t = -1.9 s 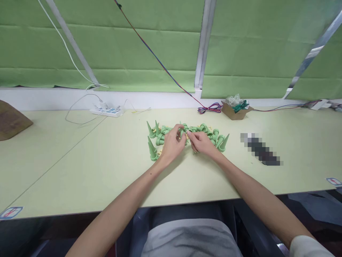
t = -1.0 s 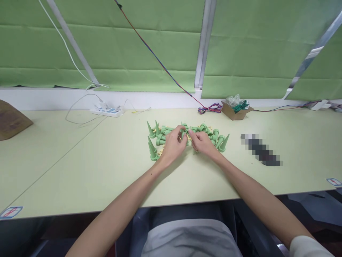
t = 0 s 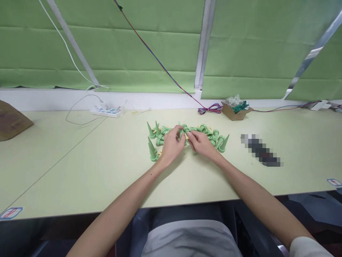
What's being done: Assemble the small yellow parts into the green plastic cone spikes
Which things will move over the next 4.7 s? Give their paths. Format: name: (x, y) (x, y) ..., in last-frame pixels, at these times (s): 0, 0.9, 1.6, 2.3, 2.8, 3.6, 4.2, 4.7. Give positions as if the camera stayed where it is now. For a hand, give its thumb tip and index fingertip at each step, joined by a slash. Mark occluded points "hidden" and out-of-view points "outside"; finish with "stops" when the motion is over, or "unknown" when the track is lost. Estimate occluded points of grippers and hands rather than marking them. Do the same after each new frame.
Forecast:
left hand: (184, 134)/(185, 131) (184, 135)/(186, 131) (185, 135)/(187, 132) (185, 135)/(188, 133) (183, 136)/(189, 135) (183, 137)/(189, 137) stops

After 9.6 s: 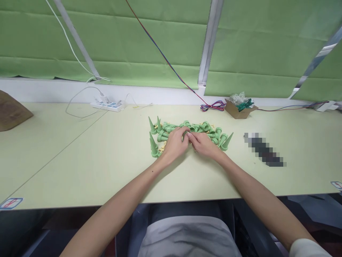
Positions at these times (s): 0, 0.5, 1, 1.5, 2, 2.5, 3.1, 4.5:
left hand: (187, 134)/(192, 132) (187, 135)/(192, 131) (187, 135)/(192, 132) (187, 135)/(191, 130) (187, 135)/(191, 130) (187, 137)/(192, 132) (187, 134)/(192, 129) (190, 138)/(190, 123)

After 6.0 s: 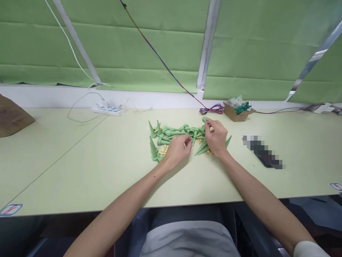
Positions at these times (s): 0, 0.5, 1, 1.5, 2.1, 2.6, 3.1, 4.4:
left hand: (191, 141)/(192, 145) (191, 142)/(193, 146) (192, 142)/(193, 146) (192, 143)/(193, 147) (192, 143)/(193, 148) (193, 144)/(194, 148) (193, 145)/(194, 149) (186, 129)/(182, 135)
right hand: (207, 123)/(203, 120) (206, 126)/(202, 127) (208, 125)/(205, 128) (209, 124)/(208, 126) (207, 124)/(205, 122) (201, 134)/(200, 131) (200, 135)/(202, 130) (188, 140)/(187, 130)

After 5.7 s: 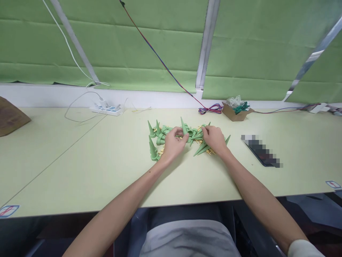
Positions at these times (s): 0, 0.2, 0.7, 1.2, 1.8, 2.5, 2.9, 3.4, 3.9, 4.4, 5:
green plastic cone spike: (184, 128) (185, 128) (187, 129) (189, 131) (190, 132) (193, 140) (193, 140) (192, 141) (192, 141) (190, 141) (189, 137)
left hand: (189, 133)/(185, 133) (190, 134)/(185, 133) (192, 135)/(187, 135) (193, 137)/(189, 136) (194, 138)/(190, 137) (196, 135)/(192, 137) (195, 136)/(196, 136) (195, 134)/(191, 140) (195, 134)/(190, 140) (193, 134)/(192, 137) (189, 142)/(189, 144)
right hand: (203, 128)/(203, 136) (203, 127)/(202, 136) (201, 133)/(200, 136) (202, 134)/(200, 137) (200, 135)/(198, 137) (200, 142)/(197, 144) (198, 141)/(196, 144) (196, 138)/(193, 139) (195, 136)/(192, 138) (196, 134)/(191, 135) (194, 136)/(192, 138)

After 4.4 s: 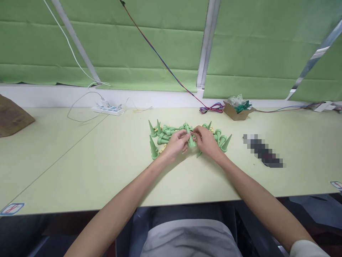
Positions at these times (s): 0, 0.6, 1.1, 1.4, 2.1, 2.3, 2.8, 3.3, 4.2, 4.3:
green plastic cone spike: (191, 140) (190, 136) (187, 139) (187, 139) (188, 137) (187, 137) (188, 138) (191, 133) (186, 135) (185, 134)
small yellow part: hidden hidden (191, 135) (190, 136) (191, 131) (192, 131) (193, 130) (195, 130) (191, 130) (191, 131)
left hand: (194, 133)/(193, 137) (190, 141)/(190, 143) (189, 142)/(191, 143) (188, 142)/(189, 141) (193, 140)/(193, 132) (192, 137)/(193, 136) (193, 138)/(196, 137) (193, 136)/(194, 140) (190, 132)/(190, 135) (190, 132)/(188, 132)

